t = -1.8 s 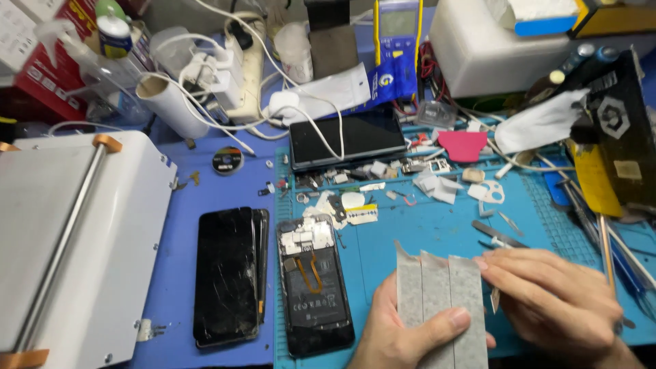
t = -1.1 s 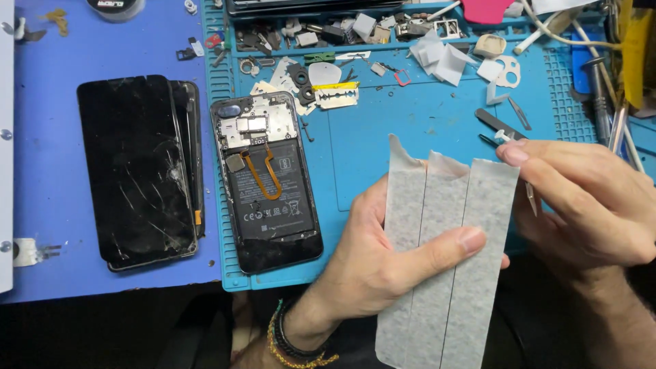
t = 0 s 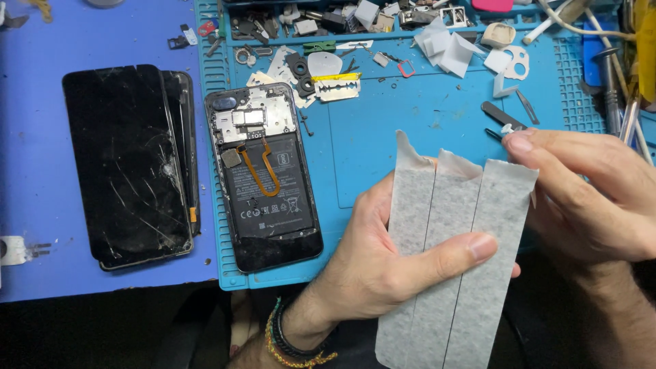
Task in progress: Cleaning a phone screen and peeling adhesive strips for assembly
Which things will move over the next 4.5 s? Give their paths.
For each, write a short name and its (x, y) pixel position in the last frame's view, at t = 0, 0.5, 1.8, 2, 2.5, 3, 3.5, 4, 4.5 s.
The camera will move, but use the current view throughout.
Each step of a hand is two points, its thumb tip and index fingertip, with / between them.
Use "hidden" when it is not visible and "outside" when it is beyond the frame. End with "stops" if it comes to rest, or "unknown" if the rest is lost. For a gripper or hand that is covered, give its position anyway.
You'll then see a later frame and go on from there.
phone screen covered in masking tape: (449, 271) (451, 274) (453, 280) stops
metal craft knife: (534, 192) (533, 172) (544, 194) (543, 192) (607, 194) (555, 225) (531, 170) (577, 219) (554, 192)
small scrap of masking tape: (511, 170) (523, 185) (530, 194) (533, 196) (535, 198) (536, 202) (538, 206) (536, 197) (533, 205)
left hand: (490, 245)/(487, 188) (489, 255)/(488, 200) (490, 259)/(491, 201) (494, 263)/(495, 204) (495, 262)/(498, 204) (496, 264)/(499, 203) (494, 267)/(492, 224) (496, 260)/(493, 210) (498, 261)/(504, 208)
right hand: (506, 175)/(519, 144) (514, 162)/(512, 137) (511, 200)/(527, 161) (511, 193)/(526, 156) (590, 155)/(574, 137) (506, 281)/(525, 173) (542, 155)/(516, 139) (538, 289)/(550, 176) (557, 184)/(525, 162)

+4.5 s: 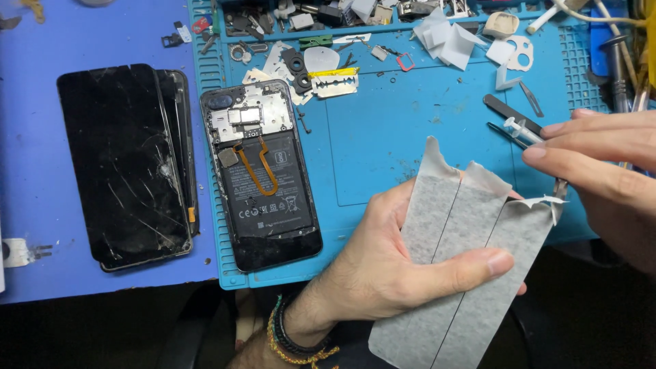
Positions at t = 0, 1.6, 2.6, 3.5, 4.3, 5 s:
metal craft knife: (561, 188) (546, 192) hidden (544, 190) (507, 147) (586, 177)
small scrap of masking tape: (539, 202) (539, 204) (530, 175) (538, 187) (500, 152) (565, 182)
left hand: (503, 261)/(509, 205) (506, 262)/(519, 202) (498, 241)/(499, 203) (499, 250)/(492, 214) (496, 264)/(486, 231) (496, 254)/(496, 211)
right hand: (565, 178)/(531, 156) (551, 191)/(519, 165) unknown

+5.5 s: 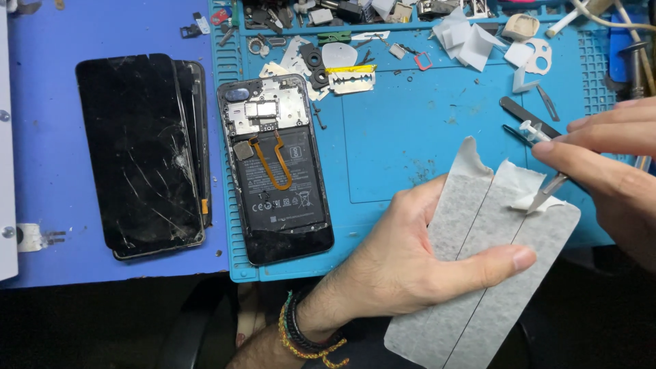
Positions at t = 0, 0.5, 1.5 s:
metal craft knife: (555, 184) (628, 191) (643, 142)
left hand: (523, 254)/(518, 210) (520, 256)/(504, 228) (522, 254)/(521, 205)
right hand: (572, 175)/(537, 147) (610, 173)/(595, 130) unknown

